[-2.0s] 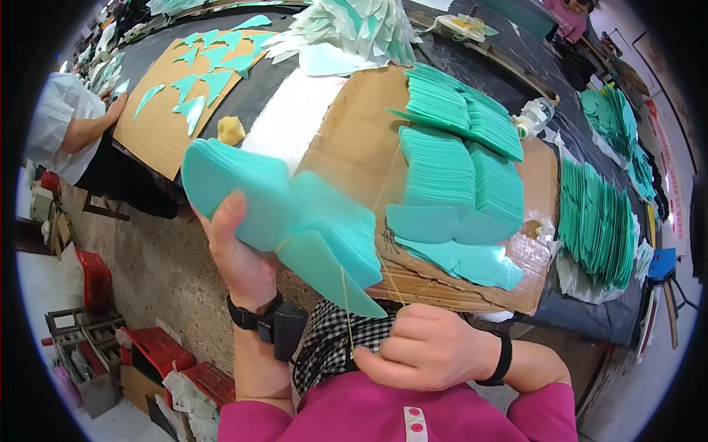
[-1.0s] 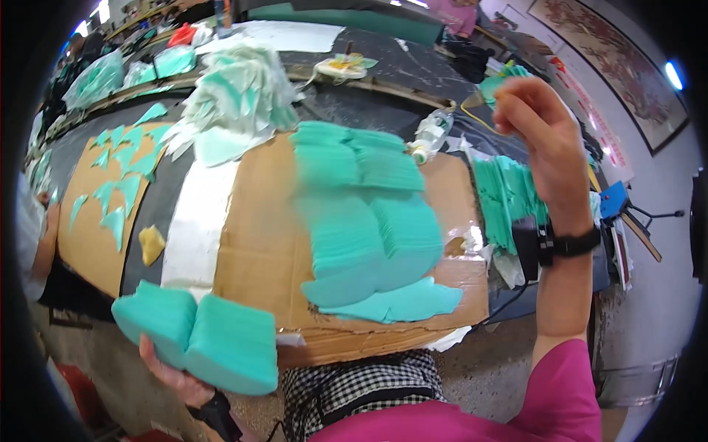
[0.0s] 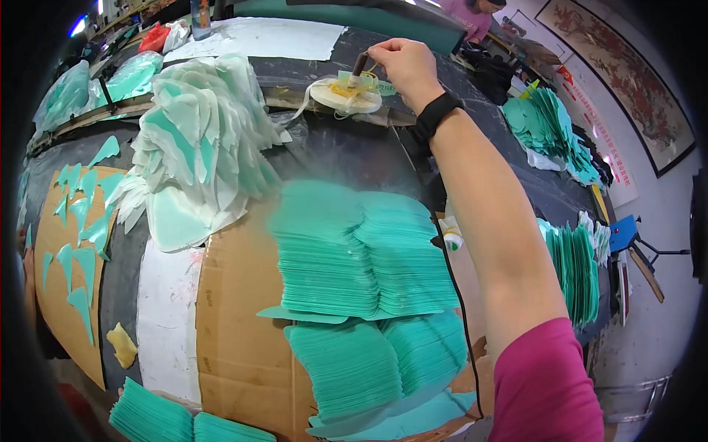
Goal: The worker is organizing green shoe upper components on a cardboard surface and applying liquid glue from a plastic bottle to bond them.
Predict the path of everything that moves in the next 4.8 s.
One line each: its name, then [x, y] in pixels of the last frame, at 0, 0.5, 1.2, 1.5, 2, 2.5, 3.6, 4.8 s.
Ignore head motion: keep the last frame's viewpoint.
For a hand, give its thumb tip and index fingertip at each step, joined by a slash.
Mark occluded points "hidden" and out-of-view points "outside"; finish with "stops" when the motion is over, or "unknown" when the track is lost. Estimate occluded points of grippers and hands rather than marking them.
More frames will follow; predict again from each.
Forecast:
stack of green shoe pieces: hidden hidden outside outside outside outside outside [310, 434]
stack of green shoe pieces: [360, 250] [360, 250] [360, 250] [360, 250] [360, 250] [360, 250] [360, 250] [351, 237]
right hand: [368, 52]/[370, 54] [519, 102]/[510, 98] [428, 416]/[430, 404] [412, 400]/[420, 386] [391, 393]/[392, 371] [392, 391]/[376, 377] [400, 375]/[352, 381] [368, 281]/[351, 243]

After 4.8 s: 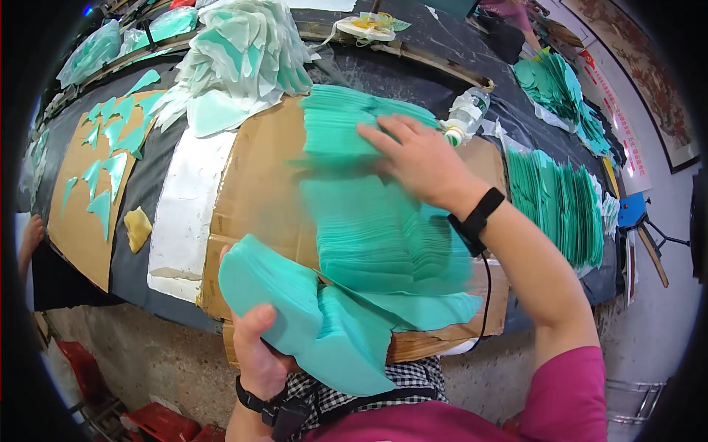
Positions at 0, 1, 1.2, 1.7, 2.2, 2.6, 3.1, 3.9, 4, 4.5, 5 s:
stack of green shoe pieces: [367, 124] [380, 121] [380, 121] [380, 121] [380, 121] [381, 114] [366, 115] [374, 105] [376, 105] [378, 98] [386, 93]
single green shoe piece: hidden [373, 152] [373, 152] [373, 152] [373, 152] [369, 147] [359, 149] [365, 130] [367, 129] [375, 123] [385, 121]
left hand: [267, 311]/[245, 262] [255, 299]/[264, 265] [256, 292]/[267, 256] [252, 291]/[259, 255] [255, 293]/[261, 255] [257, 292]/[262, 259] [257, 299]/[266, 265] [261, 303]/[266, 266] [262, 304]/[265, 266] [258, 298]/[267, 265] [261, 297]/[268, 261]
right hand: [381, 166]/[367, 127] [410, 293]/[404, 208] [418, 328]/[411, 279] [411, 310]/[408, 269] [424, 257]/[416, 221] [392, 172]/[383, 158] [390, 149]/[382, 114] [393, 139]/[374, 126] [389, 151]/[370, 147] [409, 149]/[386, 143] [395, 147]/[402, 151]

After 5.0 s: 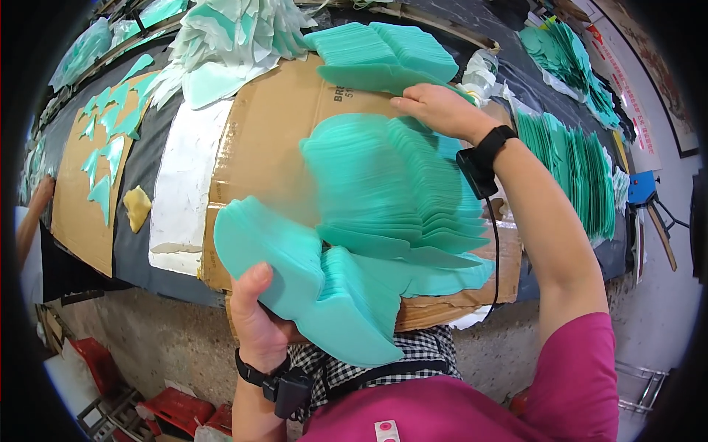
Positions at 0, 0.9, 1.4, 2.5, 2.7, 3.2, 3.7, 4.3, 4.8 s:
stack of green shoe pieces: [312, 282] [306, 291] [266, 298] [287, 140] [288, 143] [282, 136] [287, 140] [286, 141] [290, 137]
stack of green shoe pieces: [393, 188] [392, 199] [392, 200] [402, 234] stops
stack of green shoe pieces: [384, 52] [386, 56] [386, 56] [386, 56] [386, 56] [374, 51] [399, 42] stops
single green shoe piece: [385, 80] [383, 106] [383, 106] [383, 106] [383, 105] [383, 113] [383, 113] [383, 115] [388, 78]
plastic glue bottle with green label: [480, 74] [480, 74] [480, 74] [480, 74] [480, 74] [480, 74] [485, 63] [508, 78] [508, 78]
left hand: [258, 263]/[267, 228] [262, 309]/[244, 238] [182, 310]/[204, 261] [236, 92]/[239, 91] [233, 93]/[239, 91] [224, 84]/[235, 83] [229, 90]/[234, 89] [225, 90]/[235, 87] [226, 82]/[238, 80]
right hand: [397, 106]/[404, 110] [418, 138]/[413, 137] [415, 123]/[416, 135] [406, 133]/[402, 97] [412, 126]/[407, 100] [425, 67]/[419, 54] [452, 106]/[450, 96] [416, 128]/[426, 99] [433, 82]/[429, 57]

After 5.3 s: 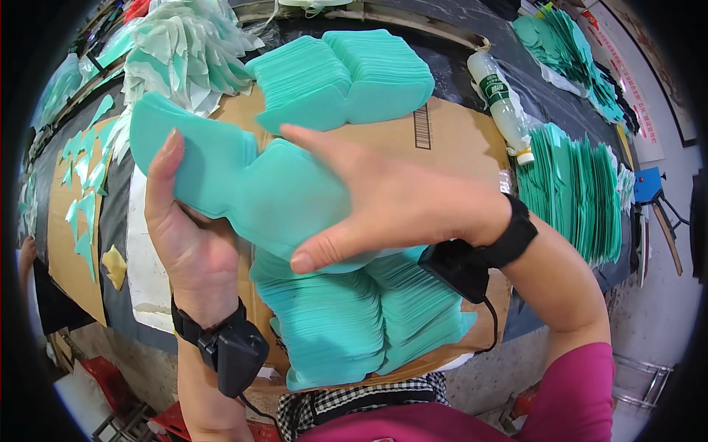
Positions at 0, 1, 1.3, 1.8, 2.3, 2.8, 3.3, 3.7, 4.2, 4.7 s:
stack of green shoe pieces: [246, 182] [324, 169] [328, 176] [318, 145] [337, 146] [351, 141] stops
stack of green shoe pieces: [365, 315] [365, 315] [365, 315] [365, 315] [365, 315] [365, 315] [365, 315] [362, 297] [351, 248] [352, 242]
left hand: [167, 139]/[185, 129] [208, 167]/[246, 150] [284, 219]/[252, 153] [291, 166]/[228, 108] [317, 179]/[267, 108] [287, 359]/[234, 263] [293, 370]/[263, 339] [284, 356]/[306, 339] [282, 290]/[302, 250] [290, 304]/[321, 273]
right hand: [307, 267]/[307, 130] [374, 172]/[302, 114] [355, 156]/[313, 118] [350, 167]/[319, 78] [405, 177]/[362, 122] [453, 274]/[453, 179] [417, 364]/[412, 329] [444, 326]/[429, 304] [417, 269]/[391, 241] [410, 292]/[373, 259]

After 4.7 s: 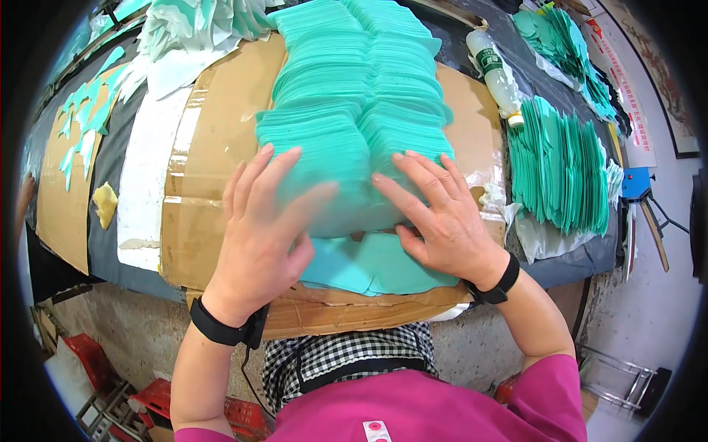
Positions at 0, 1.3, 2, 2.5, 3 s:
left hand: [288, 229]/[326, 187] [284, 209]/[256, 128] [160, 236]/[158, 223] [159, 242]/[159, 234] [138, 254]/[118, 236]
right hand: [408, 226]/[377, 180] [387, 211]/[378, 151] [398, 214]/[388, 153] [554, 111]/[555, 92] [481, 77]/[502, 75]

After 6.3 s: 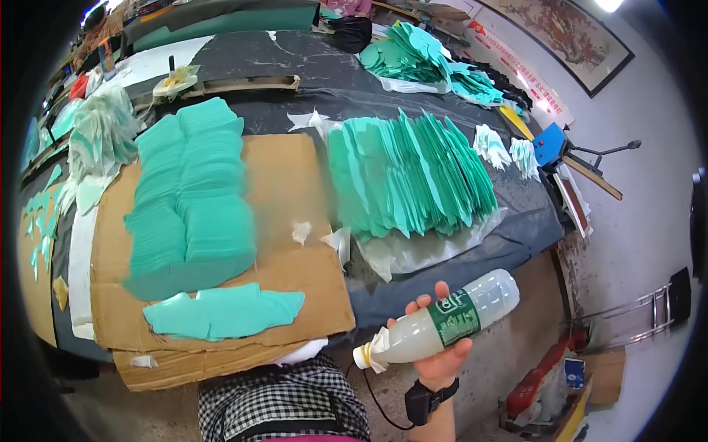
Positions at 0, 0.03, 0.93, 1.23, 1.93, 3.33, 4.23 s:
plastic glue bottle with green label: [442, 319] [443, 319] [348, 299] [331, 305] [325, 289] [391, 285] [434, 317]
white bottle cap: [361, 357] [361, 355] [273, 331] [261, 333] [182, 322] [108, 217] [114, 231]
left hand: [62, 320]/[51, 246] [66, 318]/[54, 243] [272, 351]/[249, 315] [261, 354]/[243, 327] [169, 325]/[187, 313] [113, 240]/[102, 217] [111, 240]/[103, 243]
right hand: [470, 346]/[439, 284] [470, 343]/[440, 282] [388, 314]/[356, 264] [379, 313]/[336, 266] [363, 299]/[333, 255] [437, 298]/[407, 243] [470, 331]/[444, 277]

